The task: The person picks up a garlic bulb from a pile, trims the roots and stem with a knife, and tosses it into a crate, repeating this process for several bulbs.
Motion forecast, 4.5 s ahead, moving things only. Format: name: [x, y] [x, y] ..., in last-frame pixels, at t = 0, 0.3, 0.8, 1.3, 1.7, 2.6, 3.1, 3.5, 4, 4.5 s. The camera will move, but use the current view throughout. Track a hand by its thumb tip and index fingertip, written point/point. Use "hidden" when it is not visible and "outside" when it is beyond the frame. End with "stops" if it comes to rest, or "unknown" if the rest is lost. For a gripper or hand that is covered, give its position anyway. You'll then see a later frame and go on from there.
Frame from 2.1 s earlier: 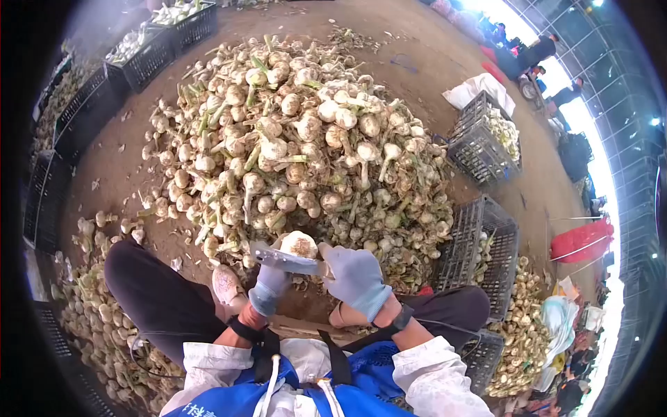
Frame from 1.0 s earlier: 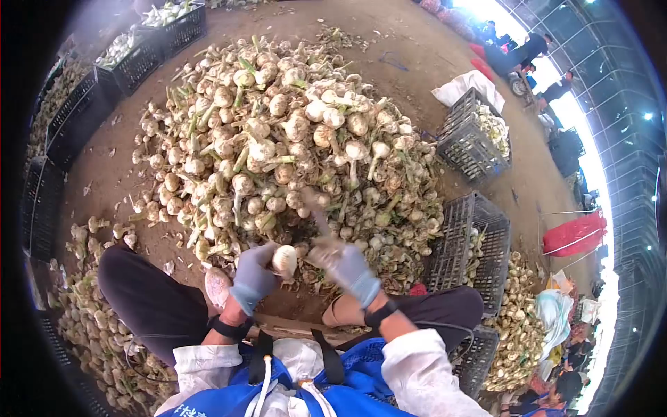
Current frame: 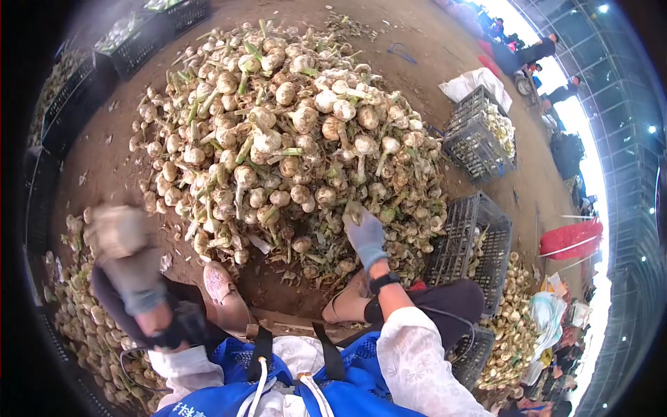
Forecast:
metal knife: hidden hidden [309, 258] [292, 278] [307, 272] [312, 236] [301, 247] [286, 243] [264, 236] hidden
garlic bulb: hidden hidden [295, 246] [305, 263] [306, 266] [287, 259] [281, 256] [207, 239] [258, 258] hidden
left hand: [110, 230]/[118, 211] [116, 261]/[123, 240] [297, 257]/[300, 240] [308, 281]/[310, 266] [306, 281]/[311, 261] [288, 255]/[292, 249] [295, 264]/[297, 254] [209, 221]/[208, 209] [253, 252]/[260, 241] unknown
right hand: [347, 221]/[353, 216] [320, 206]/[324, 186] [335, 267]/[328, 243] [333, 278]/[332, 266] [336, 265]/[334, 244] [320, 259]/[322, 245] [322, 265]/[325, 255] [353, 237]/[359, 238] [289, 247]/[287, 233] [341, 209]/[349, 211]

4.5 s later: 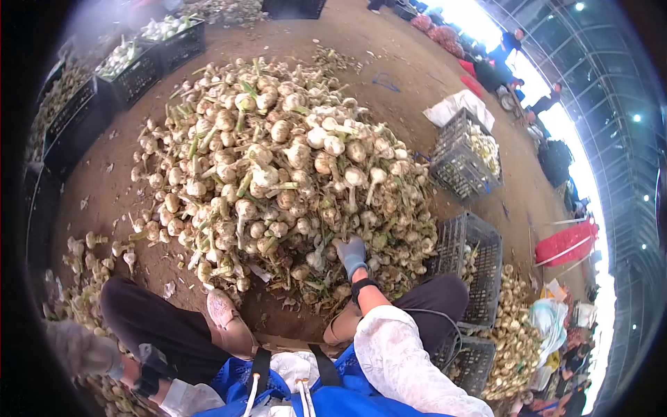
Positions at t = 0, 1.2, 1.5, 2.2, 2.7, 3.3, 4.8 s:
metal knife: hidden [286, 280] [281, 278] [279, 291] [282, 291] [310, 267] hidden
garlic bulb: hidden [287, 264] [278, 261] [296, 279] [296, 279] [297, 294] hidden
right hand: [335, 237]/[343, 238] [319, 285]/[315, 267] [317, 284]/[320, 275] [317, 297]/[314, 272] [317, 299]/[317, 278] [334, 282]/[334, 271] [364, 206]/[373, 209]

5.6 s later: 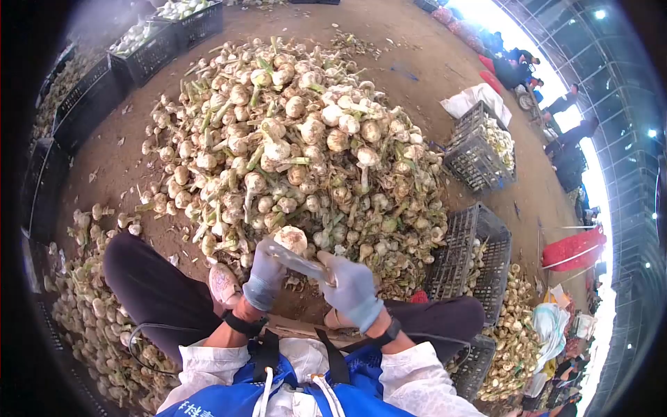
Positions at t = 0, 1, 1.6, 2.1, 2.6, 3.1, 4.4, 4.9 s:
metal knife: [299, 264] [291, 274] [311, 273] [340, 220] [301, 245] hidden [297, 270] [290, 260]
garlic bulb: [290, 242] [310, 263] [309, 260] [316, 262] [296, 252] hidden hidden hidden
garlic bulb: [367, 157] [367, 157] [367, 157] [367, 157] [367, 157] [366, 158] [303, 255] [301, 252]
left hand: [296, 250]/[295, 237] [295, 282]/[304, 270] [305, 277]/[310, 264] [291, 246]/[291, 234] [304, 257]/[302, 245] [55, 242]/[58, 218] [298, 269]/[305, 261] [306, 267]/[297, 240]
right hand: [320, 275]/[321, 259] [332, 278]/[330, 258] [332, 266]/[331, 251] [319, 249]/[310, 249] [329, 257]/[330, 244] [359, 183]/[367, 184] [330, 272]/[325, 250] [323, 272]/[326, 261]

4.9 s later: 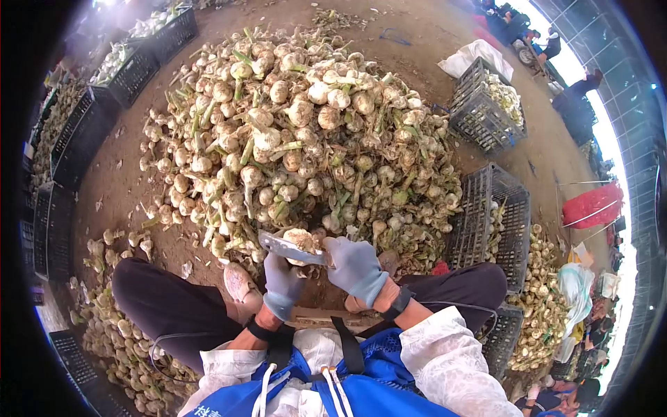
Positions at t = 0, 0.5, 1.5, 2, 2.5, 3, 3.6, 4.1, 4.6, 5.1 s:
metal knife: [294, 251] [310, 269] [302, 233] [331, 160] [295, 128] [253, 92] [280, 246] [290, 264] [296, 268] [303, 246]
garlic bulb: [299, 244] [312, 258] [285, 244] [158, 227] hidden hidden hidden hidden hidden hidden
garlic bulb: [267, 139] [267, 139] [267, 139] [267, 139] [267, 139] [253, 119] [293, 230] [301, 250] [299, 255] [297, 259]
left hand: [310, 258]/[297, 230] [316, 270]/[318, 254] [297, 249]/[298, 236] [152, 224]/[151, 214] [179, 218]/[195, 210] [246, 216]/[266, 219] [286, 251]/[281, 227] [302, 262]/[303, 245] [304, 269]/[303, 250] [304, 269]/[305, 251]
right hand: [330, 260]/[331, 247] [337, 253]/[334, 241] [325, 241]/[325, 235] [340, 182]/[344, 172] [311, 135]/[317, 121] [241, 125]/[246, 122] [311, 248]/[310, 230] [326, 264]/[327, 251] [324, 264]/[317, 242] [364, 238]/[368, 236]

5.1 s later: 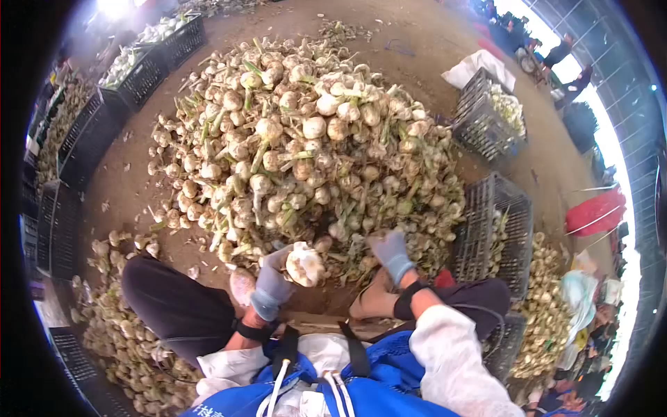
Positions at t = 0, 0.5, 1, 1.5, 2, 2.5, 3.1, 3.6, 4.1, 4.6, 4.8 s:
metal knife: [311, 251] [319, 228] [317, 232] [293, 91] [275, 311] [293, 258] [367, 222] [347, 217] [319, 171] [297, 137] [301, 135]
garlic bulb: [304, 265] [305, 257] [311, 246] hidden hidden hidden hidden hidden hidden hidden hidden
garlic bulb: [314, 127] [314, 127] [314, 127] [291, 103] [287, 227] [308, 245] [306, 276] [318, 252] [278, 240] hidden hidden
left hand: [312, 273]/[313, 256] [312, 255]/[309, 240] [310, 253]/[306, 236] [99, 279]/[105, 255] [275, 234]/[291, 226] [307, 264]/[314, 245] [310, 271]/[312, 252] [296, 241]/[291, 225] [270, 233]/[271, 222] [113, 255]/[119, 231] [239, 231]/[243, 221]
right hand: [370, 246]/[373, 243] [320, 260]/[318, 258] [347, 251]/[346, 241] [291, 121]/[297, 110] [300, 289]/[286, 277] [333, 266]/[333, 250] [375, 234]/[377, 230] [335, 241]/[324, 246] [374, 244]/[381, 240] [309, 150]/[312, 137] [312, 150]/[318, 138]

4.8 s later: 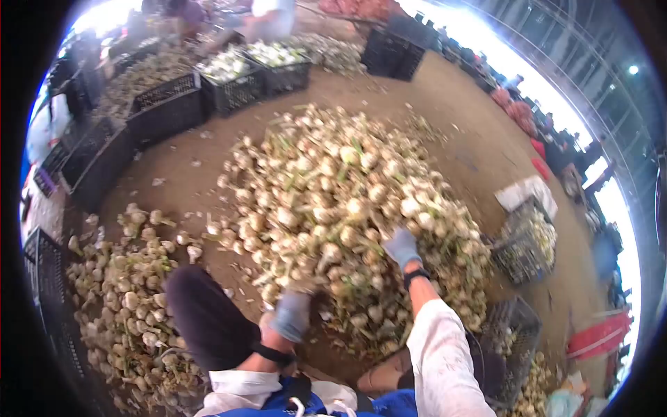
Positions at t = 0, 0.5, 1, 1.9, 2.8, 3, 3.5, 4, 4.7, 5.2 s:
metal knife: [379, 224] [395, 289] [352, 328] [398, 304] [395, 304] [394, 304] [371, 320] [434, 249] [406, 263] [354, 329]
garlic bulb: hidden [363, 319] [361, 321] [363, 326] [354, 324] [369, 332] [357, 325] hidden hidden hidden
garlic bulb: hidden hidden hidden hidden hidden hidden hidden hidden [380, 287] [365, 319]
left hand: [315, 288]/[322, 281] [368, 328]/[371, 307] [356, 331]/[363, 314] [365, 330]/[367, 320] [353, 331]/[357, 321] [358, 328]/[367, 316] [359, 329]/[364, 317] [176, 246]/[193, 227] [360, 301]/[361, 279] [361, 326]/[366, 312]
right hand: [385, 240]/[391, 231] [381, 316]/[380, 317] [380, 343]/[386, 327] [381, 332]/[380, 330] [390, 328]/[393, 329] [375, 329]/[370, 326] [387, 332]/[391, 320] [426, 271]/[431, 267] [389, 288]/[385, 286] [382, 343]/[389, 325]

